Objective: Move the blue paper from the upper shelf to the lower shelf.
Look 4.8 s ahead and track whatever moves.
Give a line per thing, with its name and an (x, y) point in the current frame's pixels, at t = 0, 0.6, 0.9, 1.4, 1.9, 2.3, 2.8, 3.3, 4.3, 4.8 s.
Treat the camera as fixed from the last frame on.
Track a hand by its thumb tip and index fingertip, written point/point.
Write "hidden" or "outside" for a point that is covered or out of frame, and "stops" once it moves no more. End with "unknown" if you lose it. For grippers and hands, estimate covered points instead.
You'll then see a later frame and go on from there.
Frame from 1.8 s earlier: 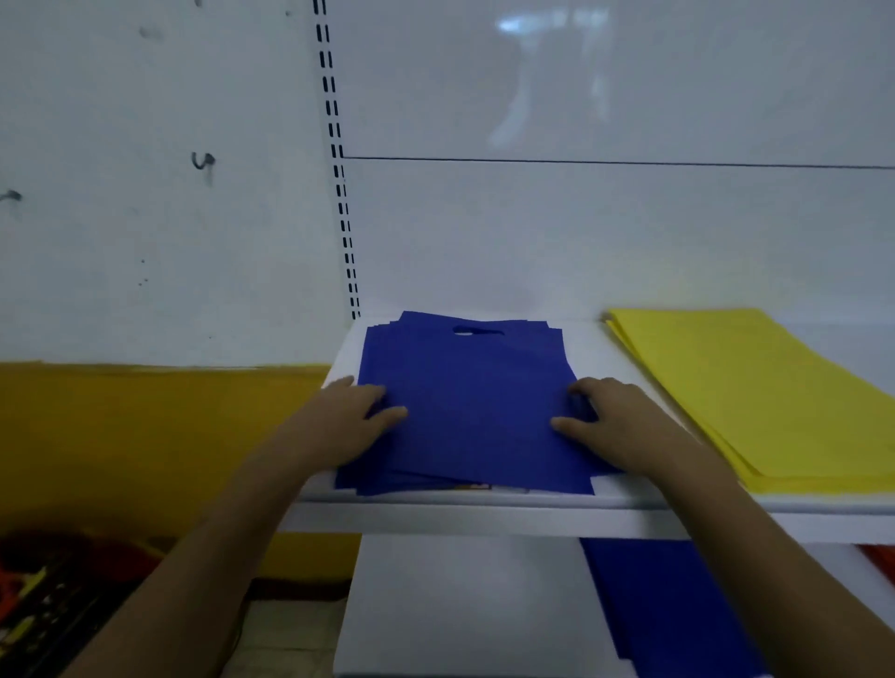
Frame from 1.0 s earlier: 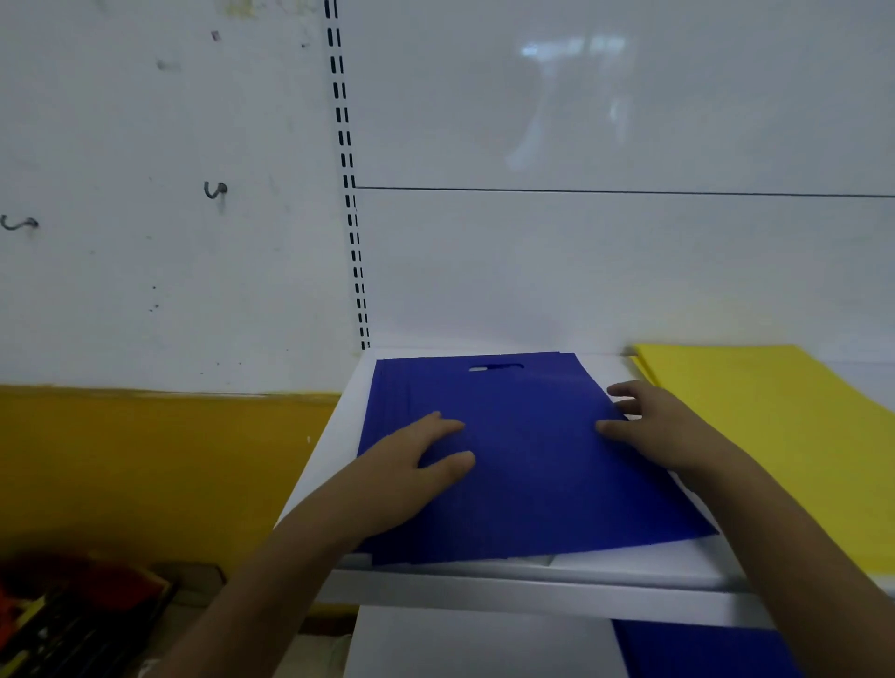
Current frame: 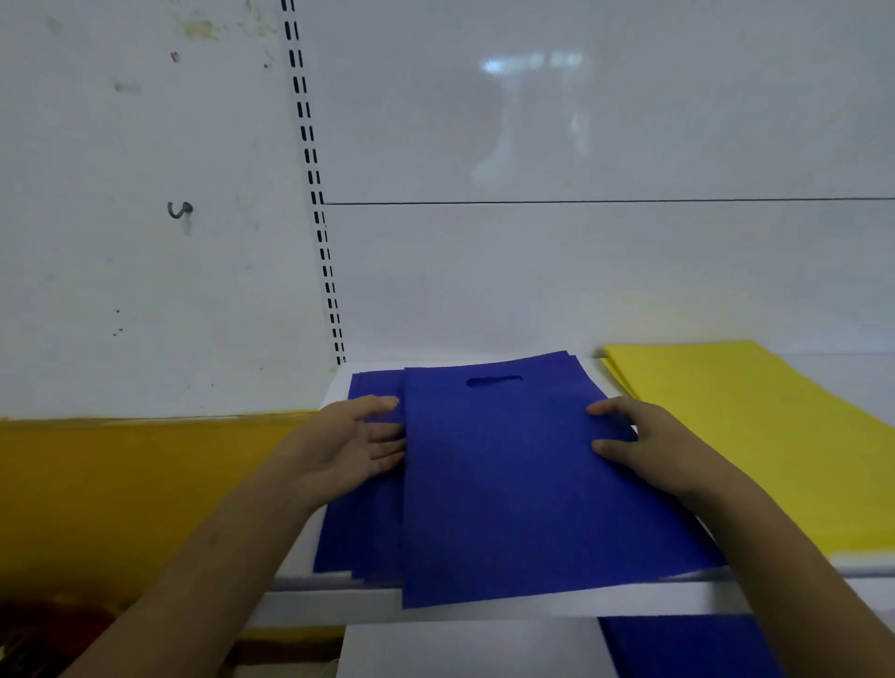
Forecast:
blue non-woven bag: (524, 475) (501, 482) (472, 451) (539, 435) outside outside (701, 649) (681, 630) (688, 674) (688, 674)
blue non-woven bag: (371, 524) (371, 524) (371, 524) (371, 524) (371, 524) (371, 524) (371, 524) (371, 524) (514, 474) (501, 461)
left hand: (405, 410)/(416, 402) (425, 405)/(436, 371) (398, 360)/(415, 322) (463, 332)/(493, 294) outside outside (666, 618)/(670, 593) (649, 632)/(621, 578) (427, 471)/(415, 440) (456, 457)/(429, 419)
right hand: (591, 438)/(584, 409) (569, 434)/(556, 405) (555, 429)/(543, 398) (692, 458)/(674, 417) outside outside outside/(808, 642) outside/(779, 635) (615, 460)/(612, 441) (580, 427)/(601, 402)

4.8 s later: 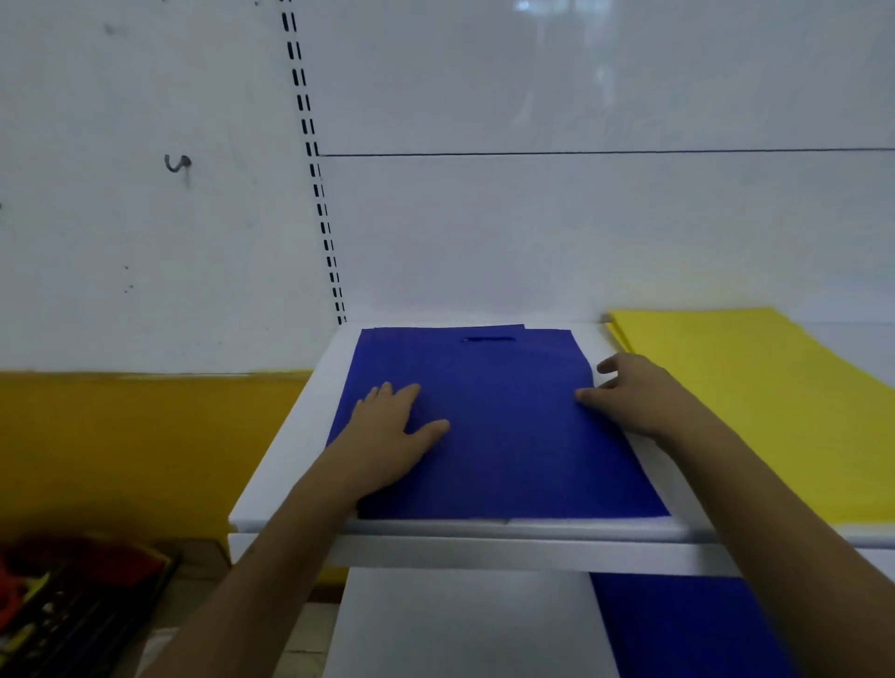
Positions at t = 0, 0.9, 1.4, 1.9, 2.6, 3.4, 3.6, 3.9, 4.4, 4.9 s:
blue non-woven bag: (489, 419) (474, 372) (463, 444) (456, 422) outside outside (717, 618) (670, 596) (663, 590) (663, 590)
left hand: (445, 414)/(421, 377) (396, 329)/(405, 282) (403, 356)/(413, 340) (398, 316)/(409, 281) outside (732, 672)/(753, 650) (660, 591)/(665, 563) (617, 570)/(606, 537) outside outside
right hand: (574, 390)/(600, 366) (553, 365)/(565, 335) (535, 403)/(530, 364) (557, 419)/(558, 370) unknown

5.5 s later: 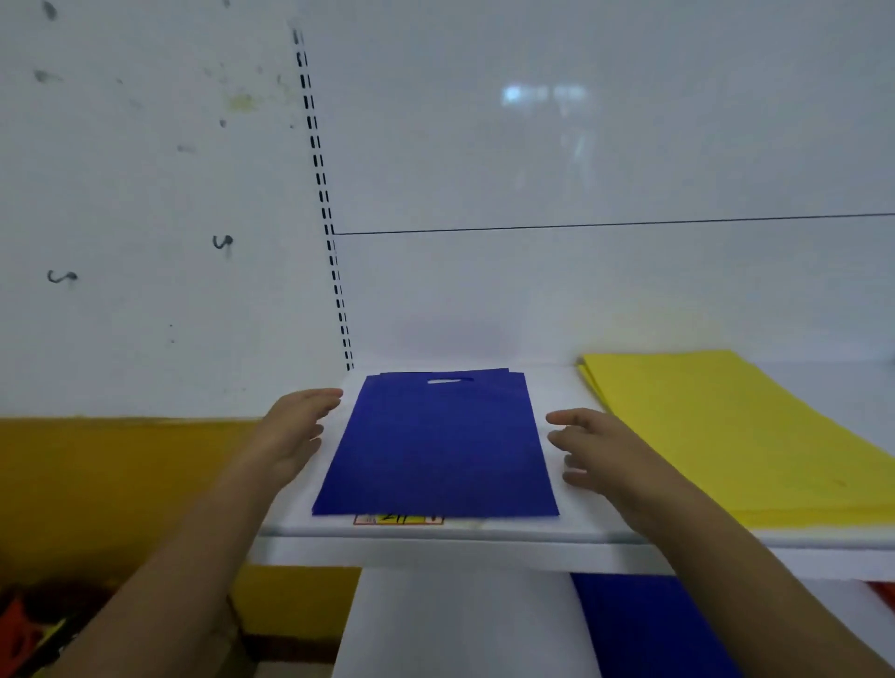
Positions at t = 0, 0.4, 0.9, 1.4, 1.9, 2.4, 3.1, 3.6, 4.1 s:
blue non-woven bags: (441, 445) (429, 440) (423, 414) (420, 422) (458, 464) (642, 510) outside (746, 659) outside
left hand: (338, 399)/(341, 395) (368, 392)/(374, 393) (377, 365)/(380, 336) (365, 366)/(375, 349) (404, 388)/(409, 352) (563, 395)/(560, 337) outside (662, 592)/(658, 563) (599, 572)/(638, 600)
right hand: (551, 432)/(544, 416) (537, 414)/(536, 410) (526, 397)/(526, 402) (488, 412)/(488, 387) (538, 450)/(541, 408) (859, 589)/(852, 484) outside outside/(851, 636) (743, 651)/(732, 600)

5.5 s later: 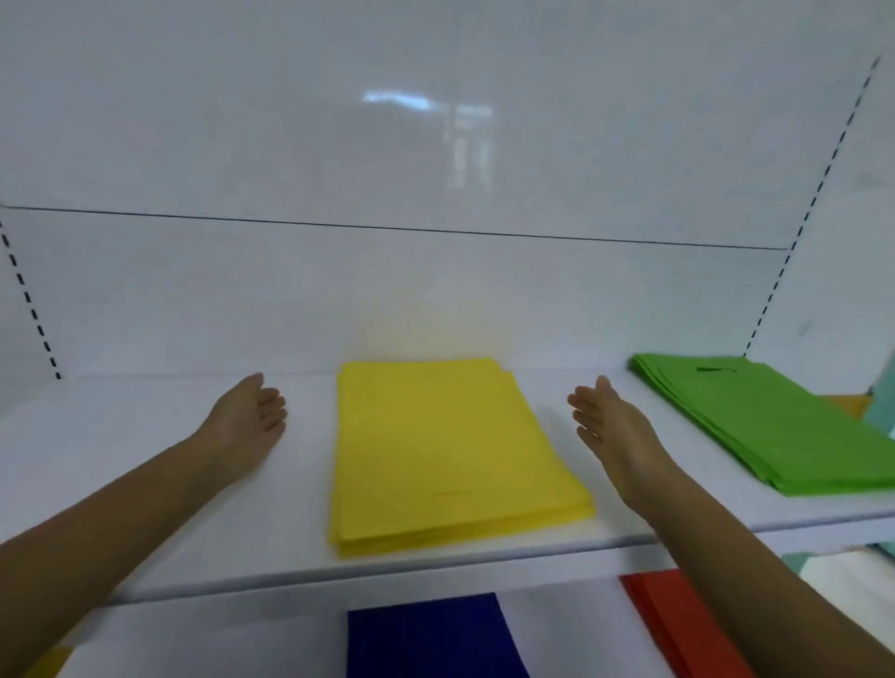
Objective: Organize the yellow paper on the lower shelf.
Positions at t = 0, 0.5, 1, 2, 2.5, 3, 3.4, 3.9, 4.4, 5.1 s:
stack of yellow bags: (441, 450) (436, 471) (453, 464) (464, 461) (473, 454) (498, 433) (497, 435) (492, 435) (490, 436) (485, 446)
right hand: (592, 382)/(568, 393) (531, 360)/(514, 377) (525, 351)/(507, 364) (579, 379)/(559, 392) (600, 408)/(570, 415) (588, 457)/(548, 424) (556, 492)/(527, 459) (566, 482)/(529, 465) (576, 512)/(547, 500) (604, 398)/(575, 410)

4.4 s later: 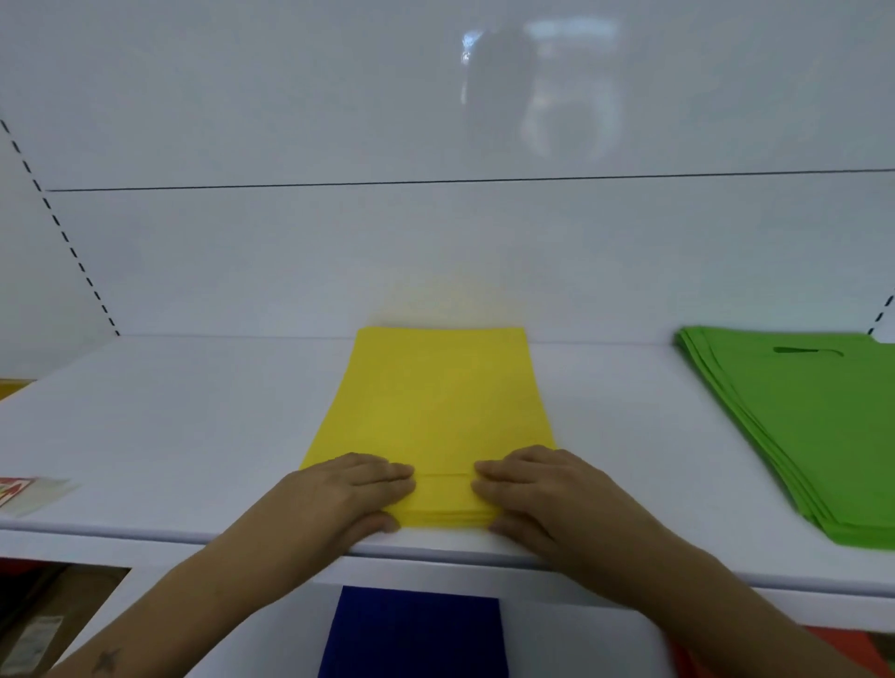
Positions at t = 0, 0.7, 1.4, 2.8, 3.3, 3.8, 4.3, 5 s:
stack of yellow bags: (436, 419) (438, 429) (437, 436) (441, 421) (441, 431) (451, 441) (460, 437) (461, 435)
left hand: (401, 513)/(417, 496) (323, 372)/(333, 377) (323, 366)/(337, 377) (346, 338)/(350, 335) (354, 332)/(366, 339) (362, 324)/(358, 323) (431, 335)/(425, 345) (406, 316)/(405, 335)
right hand: (489, 525)/(474, 502) (579, 386)/(554, 396) (553, 375)/(522, 391) (547, 346)/(538, 356) (551, 318)/(540, 324) (545, 314)/(540, 325) (486, 338)/(489, 332) (495, 326)/(498, 345)

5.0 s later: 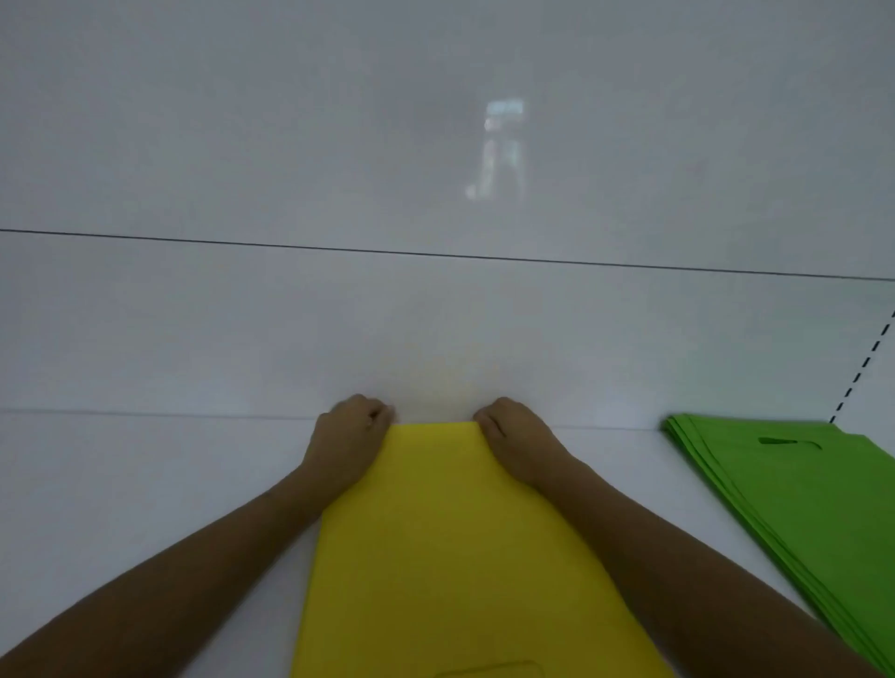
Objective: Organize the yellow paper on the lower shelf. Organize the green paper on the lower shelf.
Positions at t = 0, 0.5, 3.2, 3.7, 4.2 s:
stack of yellow bags: (454, 559) (444, 571) (510, 560) stops
left hand: (383, 401)/(380, 421) (315, 442)/(334, 449) unknown
right hand: (484, 413)/(485, 433) (560, 445)/(532, 459) unknown

